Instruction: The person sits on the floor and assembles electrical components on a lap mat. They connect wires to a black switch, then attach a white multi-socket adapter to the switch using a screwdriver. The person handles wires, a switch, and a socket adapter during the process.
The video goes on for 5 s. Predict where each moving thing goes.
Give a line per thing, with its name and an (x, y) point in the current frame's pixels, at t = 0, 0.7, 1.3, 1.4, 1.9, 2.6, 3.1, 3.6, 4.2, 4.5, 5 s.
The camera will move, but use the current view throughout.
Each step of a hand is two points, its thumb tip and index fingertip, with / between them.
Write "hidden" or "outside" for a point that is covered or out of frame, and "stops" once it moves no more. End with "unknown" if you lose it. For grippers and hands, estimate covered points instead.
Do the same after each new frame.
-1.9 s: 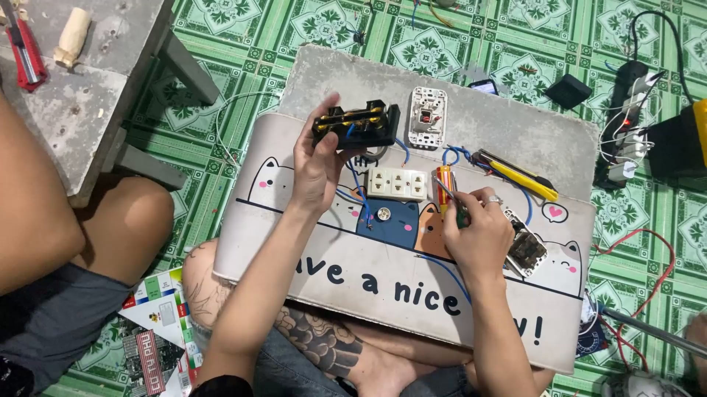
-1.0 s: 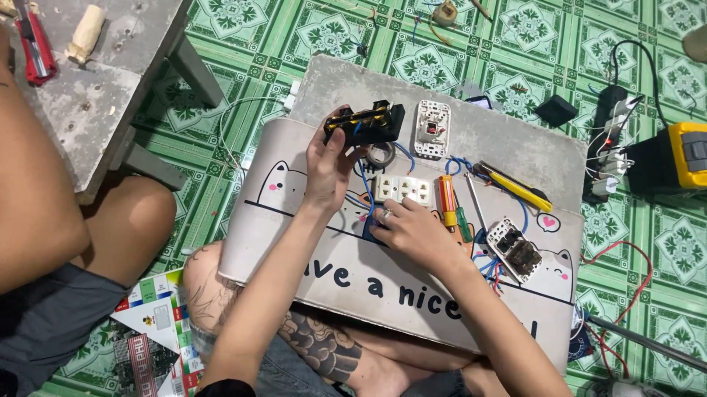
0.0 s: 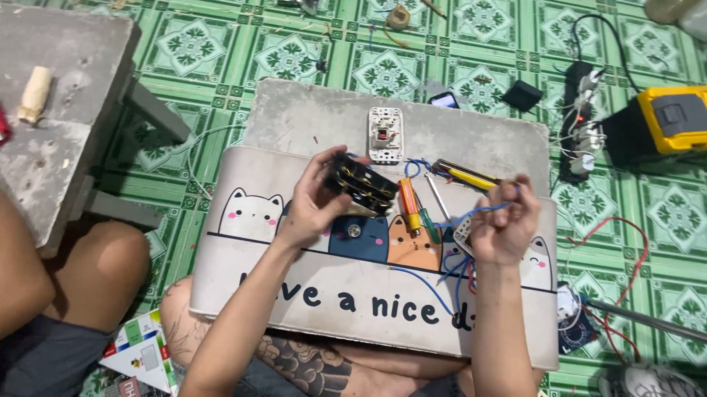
black switch block with brass contacts: (361, 183) (377, 193) (383, 198) (382, 198) (380, 199) (376, 202) (381, 213) (369, 224) (371, 214) (371, 210) (375, 209)
blue wire: (464, 215) (435, 202) (437, 200) (437, 199) (436, 195) (393, 218) hidden hidden hidden hidden hidden
left hand: (357, 205)/(346, 148) (380, 215)/(376, 180) (383, 220)/(380, 185) (379, 219)/(378, 182) (374, 219)/(373, 171) (373, 207)/(375, 181) (382, 216)/(388, 194) (385, 264)/(392, 194) (379, 226)/(385, 195) (380, 219)/(373, 212) (377, 217)/(368, 219)
right hand: (524, 185)/(524, 175) (493, 196)/(492, 184) (492, 191)/(490, 179) (491, 190)/(489, 179) (492, 195)/(489, 184) (397, 238)/(383, 243) (397, 218)/(394, 215) (389, 228)/(384, 230) (398, 211)/(392, 212) (391, 213)/(388, 211) (387, 218)/(387, 214)

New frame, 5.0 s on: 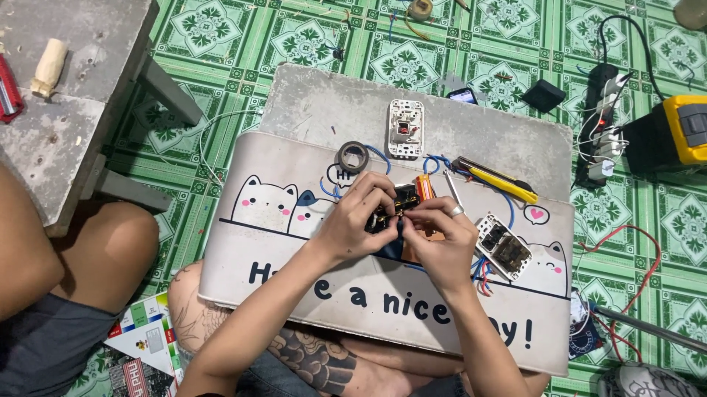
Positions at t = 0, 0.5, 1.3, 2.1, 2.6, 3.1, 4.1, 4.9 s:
blue wire: hidden (396, 238) hidden hidden hidden (407, 198) hidden hidden
left hand: (395, 214)/(387, 215) (389, 215)/(379, 218) (400, 218)/(411, 201) (405, 230)/(401, 221) (409, 221)/(401, 214) (403, 208)/(401, 184) (404, 215)/(415, 199) (402, 215)/(404, 200)
right hand: (405, 215)/(405, 210) (401, 214)/(403, 213) (412, 212)/(412, 212) (415, 216)/(413, 215) (415, 218)/(434, 194) (411, 214)/(424, 185) (410, 219)/(425, 196) (410, 216)/(428, 185)

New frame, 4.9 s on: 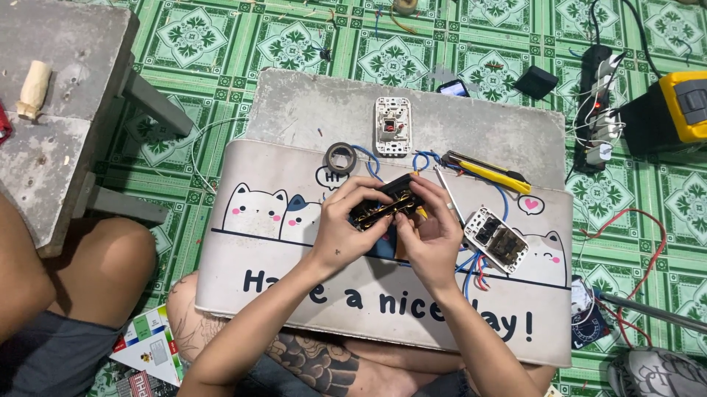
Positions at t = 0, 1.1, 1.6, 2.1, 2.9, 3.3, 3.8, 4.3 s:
black switch block with brass contacts: (384, 203) (380, 201) (357, 177) (358, 177) (359, 180) (356, 181) (359, 186) (361, 187)
green-handled screwdriver: hidden hidden (434, 215) (401, 207) stops
left hand: (389, 214)/(389, 199) (386, 213)/(387, 197) (363, 187)/(352, 168) (366, 186)/(354, 171) (368, 189)/(356, 176) (365, 189)/(356, 181) (366, 192)/(360, 186) (369, 192)/(364, 187)
right hand: (398, 214)/(413, 182) (393, 211)/(407, 179) (443, 194)/(450, 192) (402, 209)/(399, 205) (403, 205)/(398, 201) (403, 206)/(398, 201) (401, 206)/(396, 207) (406, 205)/(400, 202)

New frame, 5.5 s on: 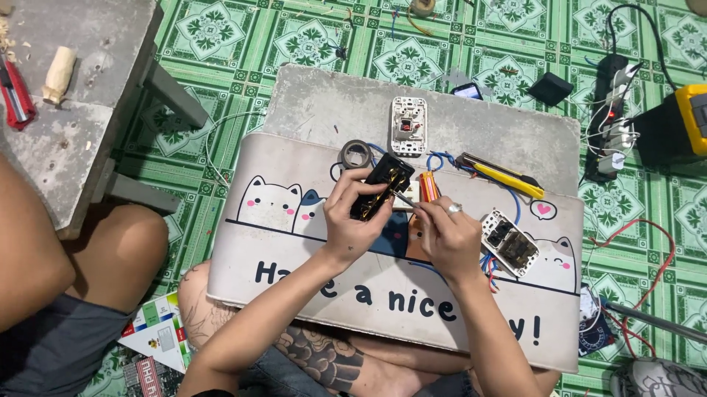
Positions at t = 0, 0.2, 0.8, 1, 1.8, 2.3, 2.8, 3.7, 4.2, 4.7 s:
black switch block with brass contacts: (382, 186) (383, 186) (384, 187) (385, 187) (385, 186) (385, 186) (388, 188) (382, 183) (380, 206) (376, 205)
green-handled screwdriver: (414, 206) (416, 206) (416, 206) (416, 207) (417, 206) (417, 204) (418, 206) (435, 216) (414, 227) hidden
left hand: (387, 193)/(383, 187) (386, 193)/(383, 186) (388, 194)/(385, 188) (389, 195)/(385, 188) (390, 195)/(384, 186) (392, 193)/(386, 185) (393, 197)/(389, 188) (391, 201)/(383, 190) (387, 220)/(377, 207) (383, 217)/(380, 210)
right hand: (420, 205)/(417, 207) (420, 207)/(420, 207) (413, 208)/(416, 205) (420, 205)/(418, 203) (421, 204)/(417, 202) (421, 202)/(417, 200) (421, 203)/(415, 199) (423, 213)/(426, 206) (408, 226)/(407, 221) (421, 224)/(417, 222)

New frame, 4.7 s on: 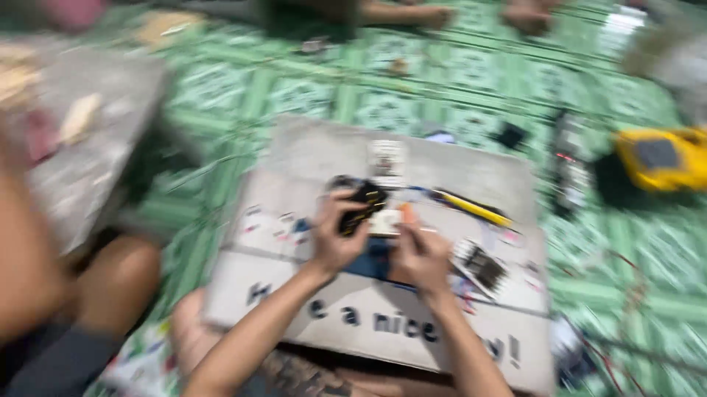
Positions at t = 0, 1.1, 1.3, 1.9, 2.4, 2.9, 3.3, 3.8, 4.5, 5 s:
black switch block with brass contacts: (360, 205) (375, 183) (380, 184) (379, 174) (389, 191) (402, 214) (399, 200) (393, 204) (398, 213) (395, 206)
green-handled screwdriver: hidden (421, 221) (442, 220) hidden hidden hidden (434, 216) stops
blue wire: hidden (401, 192) (412, 193) (423, 162) (416, 218) (434, 210) (434, 207) (402, 220) (419, 213) (440, 214)
blue wire: hidden hidden (379, 202) (381, 201) (408, 213) (426, 221) (426, 215) (419, 241) (425, 218) (417, 209)
left hand: (366, 217)/(363, 209) (366, 183)/(369, 171) (373, 182)/(382, 174) (365, 175)/(370, 159) (389, 201)/(380, 163) (410, 239)/(414, 181) (397, 221)/(394, 162) (400, 222)/(394, 161) (407, 220)/(412, 176) (380, 194)/(395, 169)
right hand: (401, 230)/(397, 228) (410, 218)/(410, 199) (425, 206)/(424, 197) (435, 203)/(448, 185) (406, 222)/(414, 213) (452, 200)/(450, 197) (460, 200)/(462, 196) (432, 207)/(435, 199) (409, 215)/(411, 207) (441, 212)/(428, 205)

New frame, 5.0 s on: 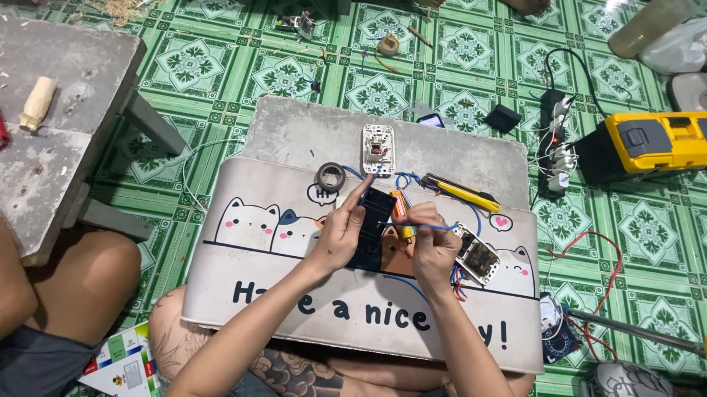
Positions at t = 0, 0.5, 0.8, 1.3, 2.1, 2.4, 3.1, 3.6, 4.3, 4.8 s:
blue wire: (422, 225) (388, 206) (404, 219) (408, 221) (393, 233) (401, 238) (385, 213) (415, 218) (395, 214) (391, 212)
blue wire: (398, 220) (389, 211) (383, 205) (386, 205) (373, 253) (373, 274) (366, 255) (382, 180) (378, 173) hidden
left hand: (358, 206)/(371, 177) (367, 209)/(366, 175) (377, 219)/(378, 183) (379, 221)/(380, 184) (392, 242)/(380, 185) (393, 251)/(398, 200) (384, 234)/(383, 192) (371, 210)/(372, 178) (386, 234)/(373, 195) (384, 236)/(382, 209)
right hand: (423, 222)/(409, 215) (389, 219)/(390, 215) (386, 222)/(385, 220) (394, 223)/(390, 222) (397, 224)/(392, 210) (407, 211)/(395, 214) (438, 198)/(439, 200) (406, 220)/(408, 213) (400, 211)/(401, 204) (394, 216)/(389, 218)

